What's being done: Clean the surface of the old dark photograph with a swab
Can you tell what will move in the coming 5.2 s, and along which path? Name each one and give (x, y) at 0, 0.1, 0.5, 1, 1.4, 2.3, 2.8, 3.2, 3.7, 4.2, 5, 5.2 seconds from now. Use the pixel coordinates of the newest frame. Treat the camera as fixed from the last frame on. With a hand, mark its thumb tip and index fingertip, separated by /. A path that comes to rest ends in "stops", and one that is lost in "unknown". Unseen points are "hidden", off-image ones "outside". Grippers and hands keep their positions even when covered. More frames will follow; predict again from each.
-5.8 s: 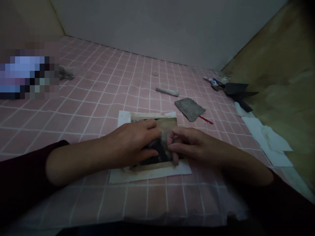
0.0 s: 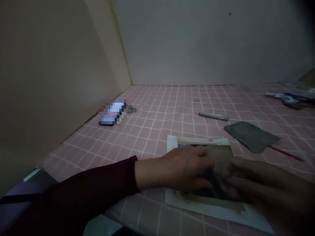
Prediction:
small dark ring-shaped piece (swab): hidden hidden (230, 177) (238, 178) (238, 179) (244, 170) (244, 167) (234, 178) (228, 177) (233, 179) (227, 186) (228, 185)
left hand: (210, 188)/(207, 172) (209, 187)/(209, 172) (205, 182)/(207, 173) (206, 182)/(207, 172) (206, 182)/(207, 172) (206, 181)/(207, 173) (205, 180)/(207, 174) (204, 181)/(208, 173) (206, 182)/(213, 177) (206, 182)/(214, 172) (209, 187)/(208, 173) (210, 188)/(209, 173)

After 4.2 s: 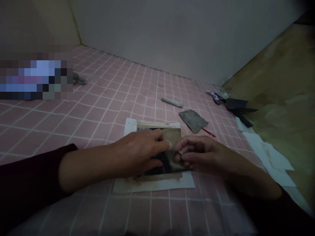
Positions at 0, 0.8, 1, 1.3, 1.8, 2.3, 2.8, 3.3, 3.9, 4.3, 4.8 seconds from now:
small dark ring-shaped piece (swab): (179, 157) (174, 162) (175, 161) (176, 160) (179, 158) (181, 155) (179, 156) (175, 157) (179, 156) stops
right hand: (183, 157)/(179, 153) (176, 163)/(178, 168) (176, 162)/(180, 168) unknown

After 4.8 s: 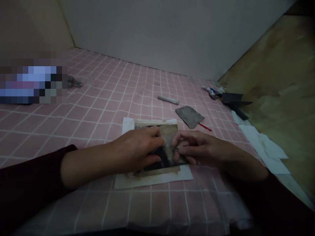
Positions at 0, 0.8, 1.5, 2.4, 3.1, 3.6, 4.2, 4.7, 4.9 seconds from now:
small dark ring-shaped piece (swab): (177, 149) (172, 150) (173, 151) (175, 152) (177, 153) (175, 152) (170, 150) (175, 152) (174, 147)
right hand: (177, 150)/(172, 147) (173, 152)/(177, 151) (174, 151)/(175, 151) (173, 153)/(177, 156) (178, 155)/(176, 153) (175, 153)/(173, 150) (172, 152)/(174, 152) (172, 154)/(174, 155) (176, 149)/(176, 149)

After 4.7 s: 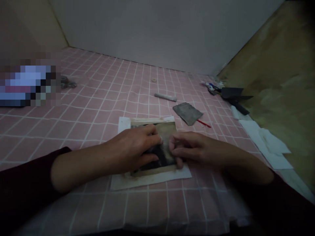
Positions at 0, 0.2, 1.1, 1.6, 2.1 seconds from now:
small dark ring-shaped piece (swab): (172, 151) (172, 146) (176, 152) (164, 154) (172, 152)
right hand: (169, 153)/(172, 154) (174, 148)/(174, 148) (172, 154)/(173, 153) stops

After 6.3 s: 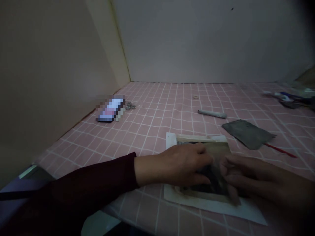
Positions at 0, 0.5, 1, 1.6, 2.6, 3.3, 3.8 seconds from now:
small dark ring-shaped piece (swab): hidden hidden (221, 176) (240, 184) (234, 193) (222, 188) (237, 186)
left hand: (210, 185)/(208, 168) (209, 185)/(208, 168) (204, 179)/(208, 169) stops

